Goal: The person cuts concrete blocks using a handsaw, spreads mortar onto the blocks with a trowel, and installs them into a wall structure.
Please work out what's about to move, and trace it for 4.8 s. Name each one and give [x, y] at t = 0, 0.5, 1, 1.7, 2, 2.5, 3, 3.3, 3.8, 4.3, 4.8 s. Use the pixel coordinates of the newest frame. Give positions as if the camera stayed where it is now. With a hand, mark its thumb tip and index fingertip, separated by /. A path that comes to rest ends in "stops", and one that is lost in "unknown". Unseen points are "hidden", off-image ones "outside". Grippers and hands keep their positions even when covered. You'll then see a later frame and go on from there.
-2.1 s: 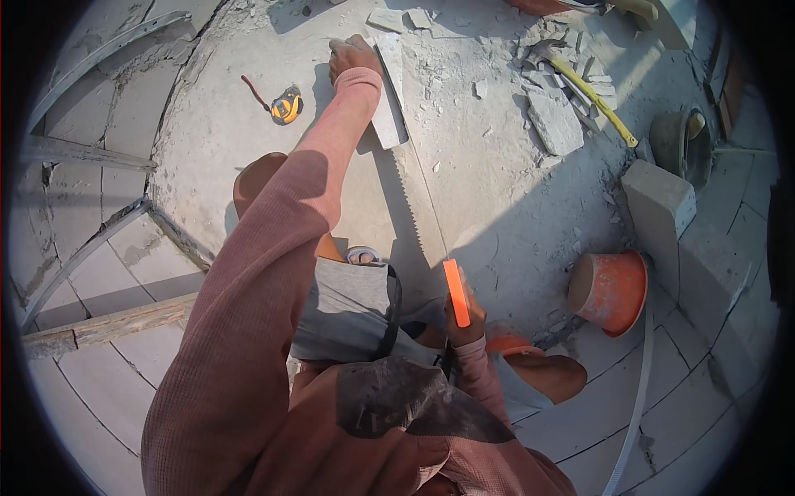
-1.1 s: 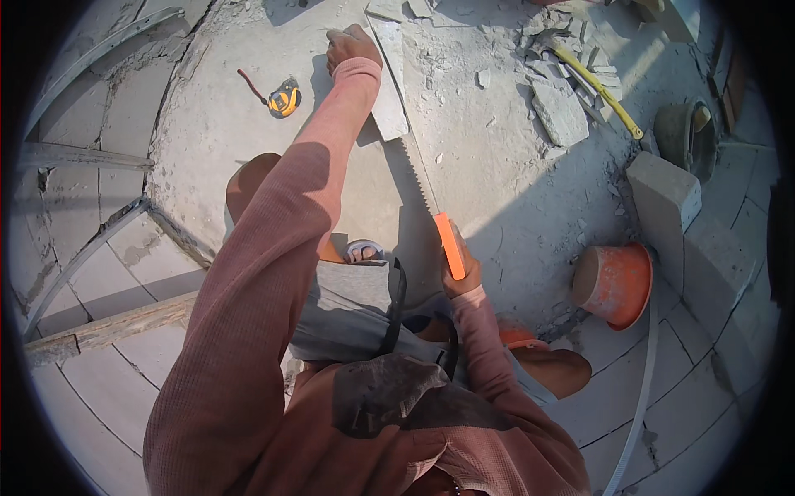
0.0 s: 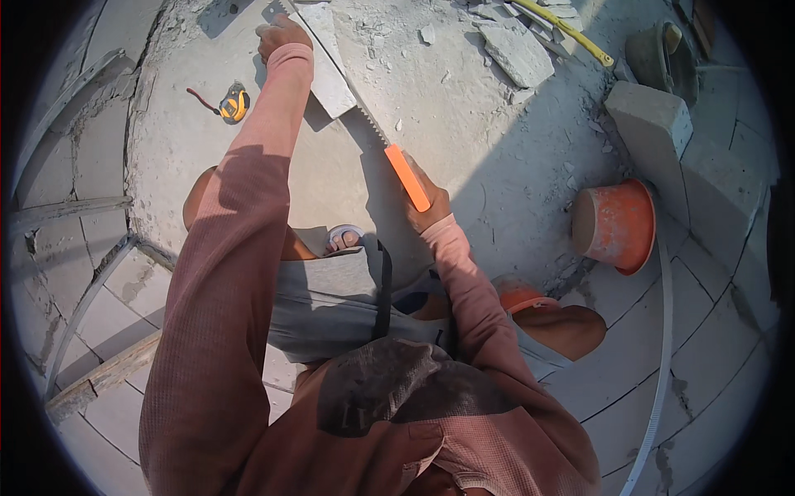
handsaw with orange handle: [366, 114] [365, 108] [375, 119] [384, 134] [379, 146] [385, 160] [385, 152] [390, 128] [368, 120] [342, 94] [350, 120]
white cut concrete block: [327, 74] [336, 72] [339, 73] [340, 72] [330, 74] [330, 75] [328, 75] [331, 73] [320, 75] [308, 77] [291, 82]
left hand: [281, 12]/[277, 28] [285, 14]/[282, 31] [291, 18]/[284, 37] [287, 11]/[285, 24] [278, 19]/[279, 32] [280, 15]/[279, 29] [284, 17]/[284, 31] [285, 12]/[283, 28] [281, 14]/[280, 27] [299, 50]/[261, 62] [286, 61]/[271, 65]
right hand: [407, 184]/[409, 151] [407, 188]/[405, 151] [415, 217]/[418, 187] [425, 207]/[428, 177] [419, 219]/[420, 190] [421, 231]/[423, 198] [428, 235]/[432, 208] [446, 221]/[445, 200] [412, 191]/[412, 156] [382, 178]/[388, 135] [402, 222]/[408, 170]

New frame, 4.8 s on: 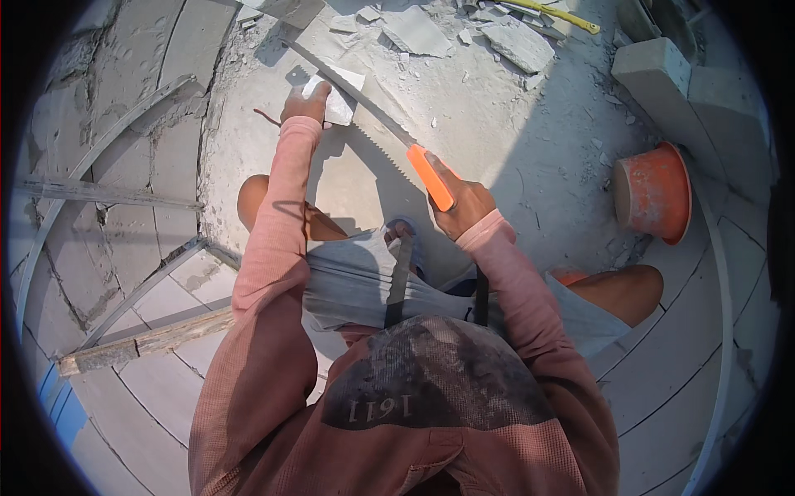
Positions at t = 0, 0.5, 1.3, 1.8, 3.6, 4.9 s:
handsaw with orange handle: [383, 119] [366, 117] [360, 112] [335, 77] [338, 21] [338, 21]
white cut concrete block: [333, 97] [326, 82] [319, 84] [292, 78] outside outside
left hand: [325, 78]/[315, 85] [301, 52]/[298, 66] [301, 51]/[299, 62] [258, 44]/[255, 54] outside/[320, 50] outside
right hand: [435, 196]/[433, 148] [411, 213]/[412, 162] [398, 199]/[399, 151] [367, 148]/[370, 105] outside outside

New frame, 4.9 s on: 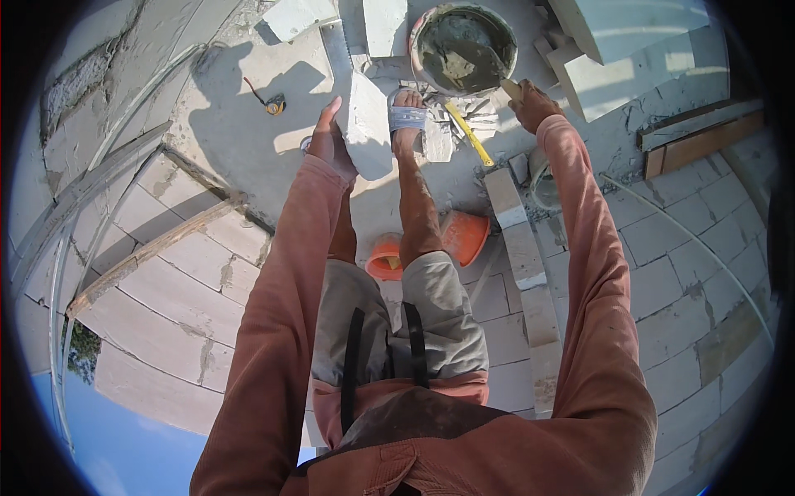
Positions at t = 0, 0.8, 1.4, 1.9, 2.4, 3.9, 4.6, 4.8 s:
white cut concrete block: [365, 124] [368, 95] [420, 80] [401, 74] [363, 91] [403, 79] [408, 82] [410, 76]
trowel with wooden handle: [502, 77] [486, 100] [486, 122] [509, 157] [453, 80] [490, 101] [463, 120] [461, 134]
left hand: [333, 97]/[366, 96] [344, 64]/[369, 66] [405, 41]/[432, 48] [388, 47]/[413, 44] [340, 66]/[372, 67] [389, 46]/[418, 53] [395, 45]/[422, 53] [396, 43]/[425, 51]
right hand: [504, 94]/[516, 83] [490, 132]/[487, 126] [471, 181]/[490, 149] [493, 211]/[509, 180] [452, 99]/[462, 96] [476, 157]/[496, 135] [459, 182]/[475, 148] [459, 202]/[476, 169]

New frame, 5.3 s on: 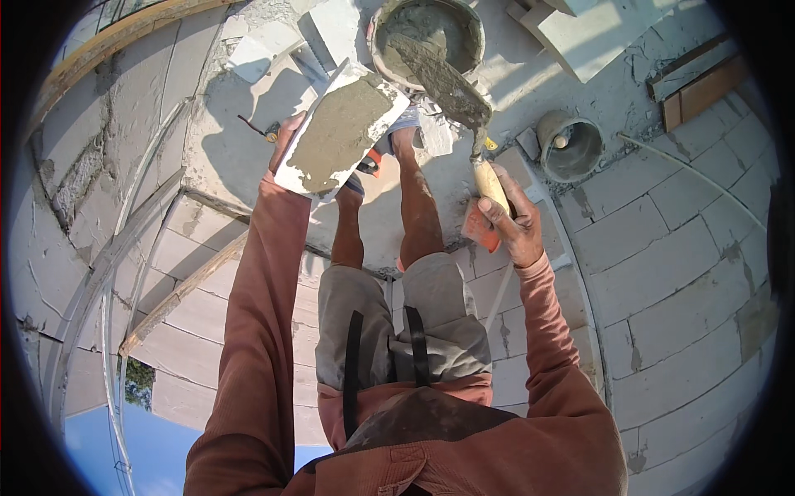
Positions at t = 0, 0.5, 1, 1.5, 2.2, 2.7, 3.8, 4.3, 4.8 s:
white cut concrete block: [340, 129] [333, 140] [308, 139] [285, 176] [300, 217] [262, 377] [148, 473] hidden [89, 392]
trowel with wooden handle: [470, 114] [447, 121] [441, 74] stops
left hand: [297, 112]/[332, 104] [286, 124]/[326, 111] [276, 150]/[302, 128] [276, 190]/[280, 184] [286, 231]/[298, 206] [236, 376]/[243, 364] [130, 454]/[123, 449] [147, 457]/[130, 440] [128, 382]/[123, 372]
right hand: [480, 197]/[484, 166] [462, 202]/[467, 170] [438, 110]/[466, 94] [432, 203]/[447, 189] [363, 183]/[367, 173] [347, 353]/[348, 336] [163, 492]/[163, 494] unknown

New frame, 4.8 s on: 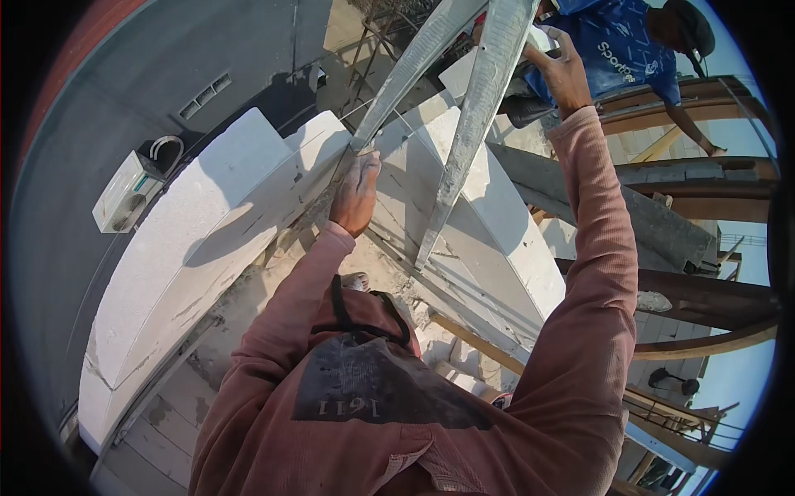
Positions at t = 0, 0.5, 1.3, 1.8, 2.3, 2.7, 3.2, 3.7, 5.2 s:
white cut concrete block: [478, 62] [438, 97] [422, 111] [418, 114] [454, 87] [490, 242] [500, 432] [398, 401] [426, 337]
left hand: [375, 168]/[377, 153] [386, 145]/[389, 141] [390, 137]/[398, 138] [384, 140]/[395, 142] [382, 149]/[381, 146] [359, 193]/[368, 184] [458, 431]/[500, 385] [394, 401]/[417, 392] [419, 334]/[443, 343]
right hand: [518, 42]/[540, 26] [440, 73]/[460, 61] [445, 102]/[437, 79] [438, 87]/[454, 89] [474, 85]/[480, 58] [660, 189]/[659, 166] [513, 452]/[527, 431] [395, 417]/[393, 413] [328, 368]/[328, 372]

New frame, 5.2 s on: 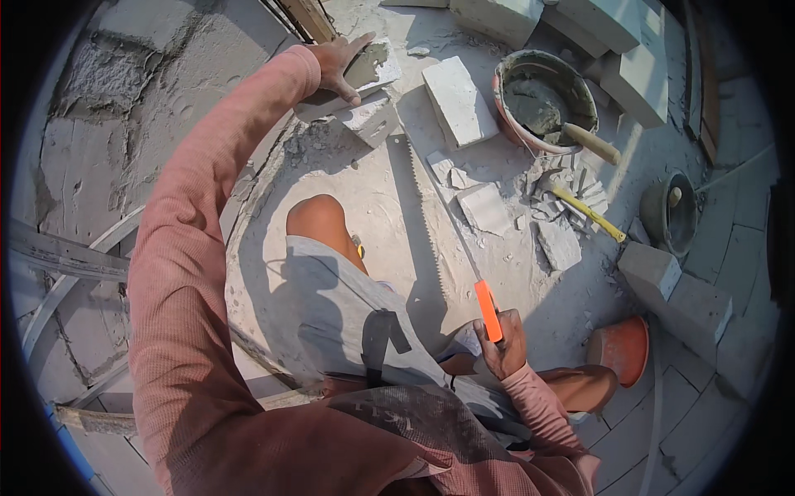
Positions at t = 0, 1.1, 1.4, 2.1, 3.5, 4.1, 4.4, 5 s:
handsaw with orange handle: [452, 226] [407, 181] [402, 132] [412, 179] [421, 198] [415, 131] [431, 218] [421, 130]
white cut concrete block: [355, 74] [356, 93] [358, 91] [363, 85] [359, 85] [375, 84] [364, 85] [383, 81]
left hand: [347, 97]/[367, 29] [346, 122]/[354, 54] unknown
right hand: [480, 326]/[491, 322] [414, 284]/[432, 292] [405, 235]/[426, 249] [419, 268]/[436, 280] [432, 304]/[446, 308] [425, 216]/[446, 224] [439, 303]/[453, 308] [424, 220]/[443, 228]

